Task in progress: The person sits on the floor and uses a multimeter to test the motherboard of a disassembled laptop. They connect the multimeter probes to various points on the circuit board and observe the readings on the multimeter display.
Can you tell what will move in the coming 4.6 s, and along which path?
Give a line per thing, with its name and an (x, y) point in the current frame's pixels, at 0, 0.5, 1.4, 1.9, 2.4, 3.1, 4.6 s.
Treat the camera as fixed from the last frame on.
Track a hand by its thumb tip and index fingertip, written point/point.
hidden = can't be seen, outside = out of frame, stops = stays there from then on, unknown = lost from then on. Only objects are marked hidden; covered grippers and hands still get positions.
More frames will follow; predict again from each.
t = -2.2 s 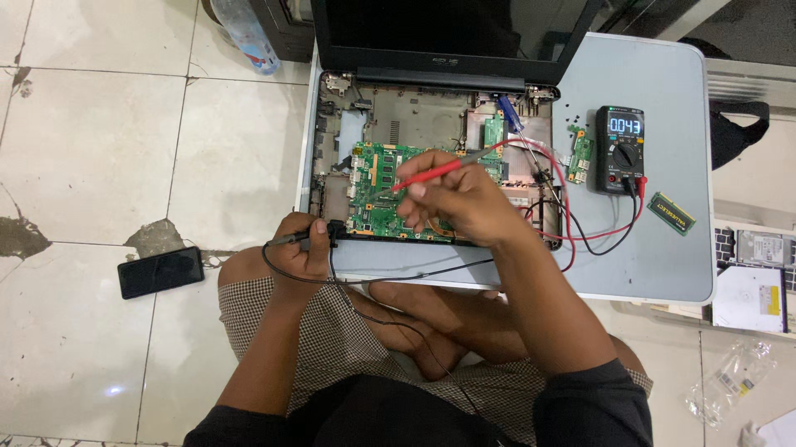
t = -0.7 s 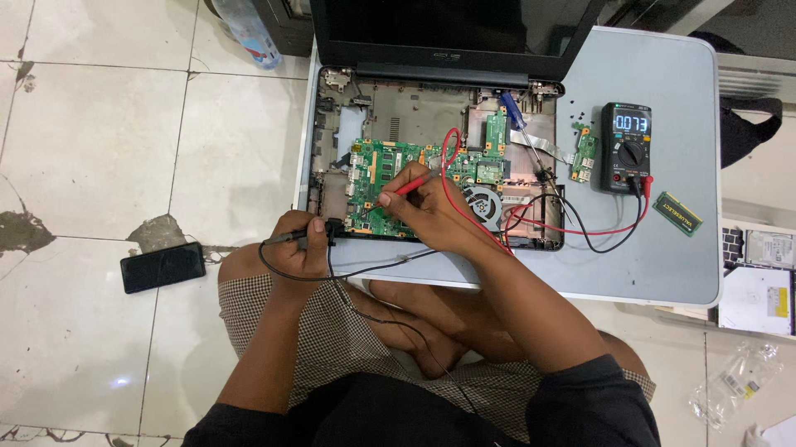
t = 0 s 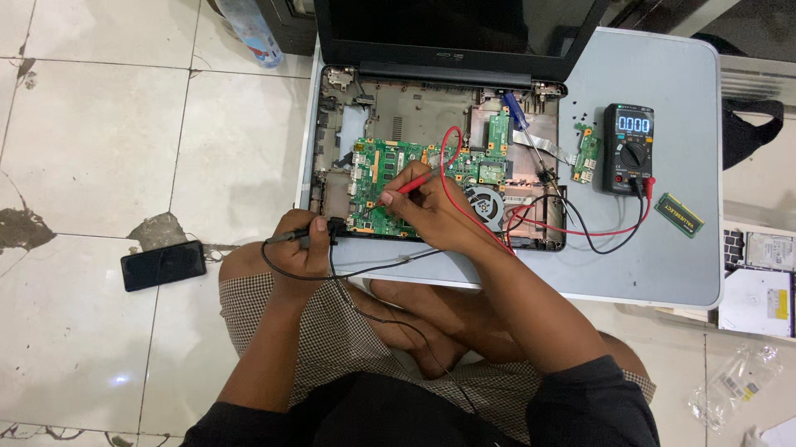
red multimeter probe: (412, 185) (412, 183) (518, 171) (730, 203) (717, 191) (658, 167) (680, 179)
left hand: (312, 214)/(321, 227) (310, 214)/(318, 225) (312, 214)/(319, 223) (317, 218)/(316, 223) (315, 212)/(308, 205) stops
right hand: (383, 193)/(385, 192) (387, 194)/(388, 192) (482, 172)/(474, 164) (753, 162)/(730, 162) (715, 155)/(706, 142) (640, 155)/(656, 156) (659, 166)/(671, 166)

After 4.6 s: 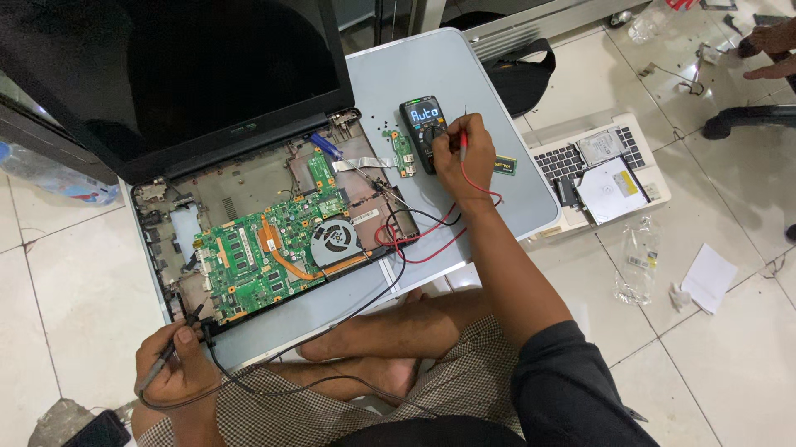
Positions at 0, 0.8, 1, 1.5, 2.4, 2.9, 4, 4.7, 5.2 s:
red multimeter probe: (463, 142) (457, 141) (452, 143) (449, 147) (453, 146) (376, 204) (231, 325) (234, 325) (240, 334)
black multimeter probe: (165, 354) (165, 353) (167, 353) (169, 351) (169, 350) (175, 351) (192, 340) (196, 341) (206, 357)
left hand: (180, 329)/(178, 322) (179, 330)/(178, 322) (181, 331)/(180, 325) (182, 331)/(181, 322) (184, 328)/(176, 318) (183, 328)/(176, 321) (201, 337)/(191, 323) (207, 331)/(196, 326) (219, 333)/(212, 325)
right hand: (444, 139)/(451, 135) (453, 148)/(442, 129) (448, 147)/(440, 133) (442, 148)/(437, 136) (437, 137)/(438, 106) (353, 203)/(337, 194) (207, 336)/(213, 321) outside/(228, 425) (217, 334)/(182, 331)

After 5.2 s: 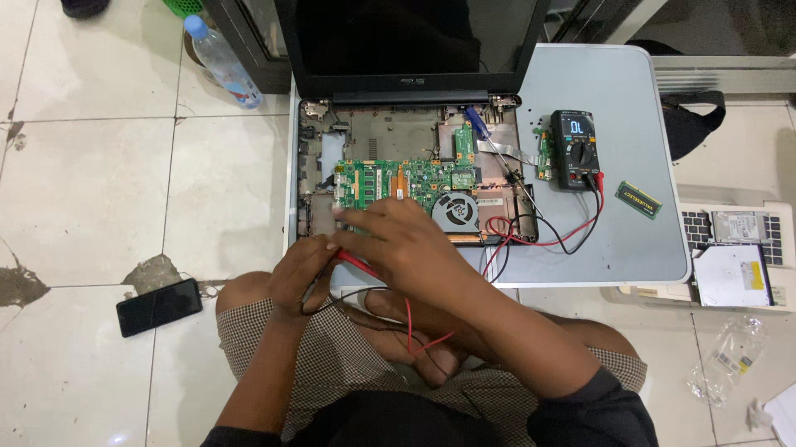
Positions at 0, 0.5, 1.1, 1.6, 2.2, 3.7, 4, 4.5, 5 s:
red multimeter probe: (354, 262) (363, 264) (311, 261) (302, 264) (278, 263) (279, 279) stops
black multimeter probe: (322, 269) (320, 264) (419, 235) (402, 373) (430, 184) (386, 216) (387, 215) (378, 207) (368, 208)
left hand: (337, 254)/(337, 244) (332, 238)/(337, 231) (302, 277)/(310, 245) (314, 252)/(299, 243) (298, 244)/(287, 236) (301, 251)/(310, 257) stops
right hand: (354, 253)/(331, 239) (348, 245)/(327, 242) (431, 201)/(433, 204) (356, 370)/(351, 348) (405, 178)/(395, 176) (361, 220)/(367, 223) (362, 215)/(366, 218) (355, 206)/(358, 210) (347, 215)/(352, 217)

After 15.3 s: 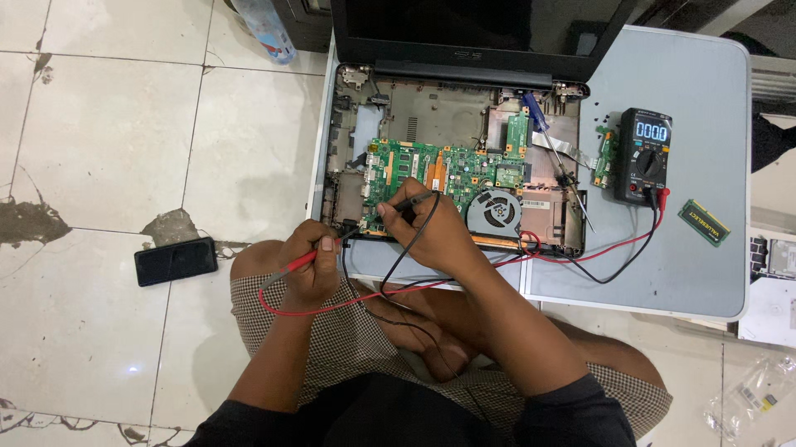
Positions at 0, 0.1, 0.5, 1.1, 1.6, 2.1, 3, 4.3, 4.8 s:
red multimeter probe: (300, 261) (300, 261) (300, 261) (300, 261) (301, 262) (301, 261) (301, 261) (322, 261) (347, 261)
black multimeter probe: (408, 202) (409, 203) (404, 213) (402, 214) (401, 214) (400, 215) (405, 207) (416, 213) (410, 220)
left hand: (323, 232)/(332, 245) (324, 234)/(332, 244) (324, 233)/(332, 242) (323, 232)/(333, 243) (325, 234)/(334, 243) (323, 233)/(331, 242) (323, 234)/(333, 243) (348, 241)/(343, 228) (371, 246)/(371, 222)
right hand: (387, 206)/(394, 211) (386, 206)/(393, 211) (379, 218)/(384, 221) (380, 219)/(383, 221) (379, 218)/(381, 222) (376, 219)/(381, 221) (381, 210)/(385, 214) (388, 197)/(379, 199) (379, 208)/(379, 213)

